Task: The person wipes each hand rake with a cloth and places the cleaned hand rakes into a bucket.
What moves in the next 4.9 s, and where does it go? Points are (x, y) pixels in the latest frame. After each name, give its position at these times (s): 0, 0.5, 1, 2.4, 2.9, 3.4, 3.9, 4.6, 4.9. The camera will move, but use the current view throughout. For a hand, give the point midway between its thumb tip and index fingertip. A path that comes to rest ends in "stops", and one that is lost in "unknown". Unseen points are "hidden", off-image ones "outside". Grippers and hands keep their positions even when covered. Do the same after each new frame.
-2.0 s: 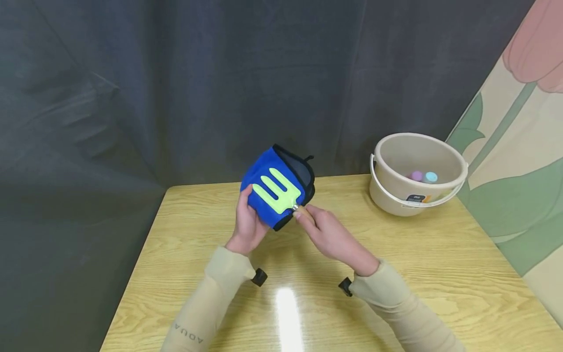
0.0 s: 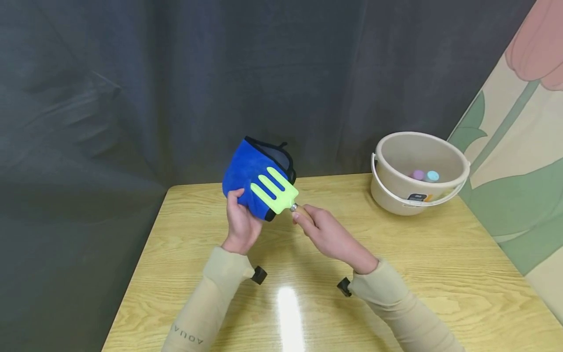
blue cloth with black trim: (256, 176) (259, 176) (286, 191) (266, 181) (283, 191) (269, 191) (258, 185) (244, 181) (245, 182)
green hand rake with wooden handle: (286, 199) (287, 197) (288, 190) (285, 200) (288, 195) (285, 200) (284, 203) (304, 198) (317, 190)
left hand: (257, 187) (259, 185) (285, 197) (256, 176) (276, 187) (261, 182) (251, 178) (240, 176) (238, 176)
right hand: (299, 220) (301, 217) (302, 212) (299, 222) (302, 216) (300, 221) (299, 225) (320, 218) (333, 212)

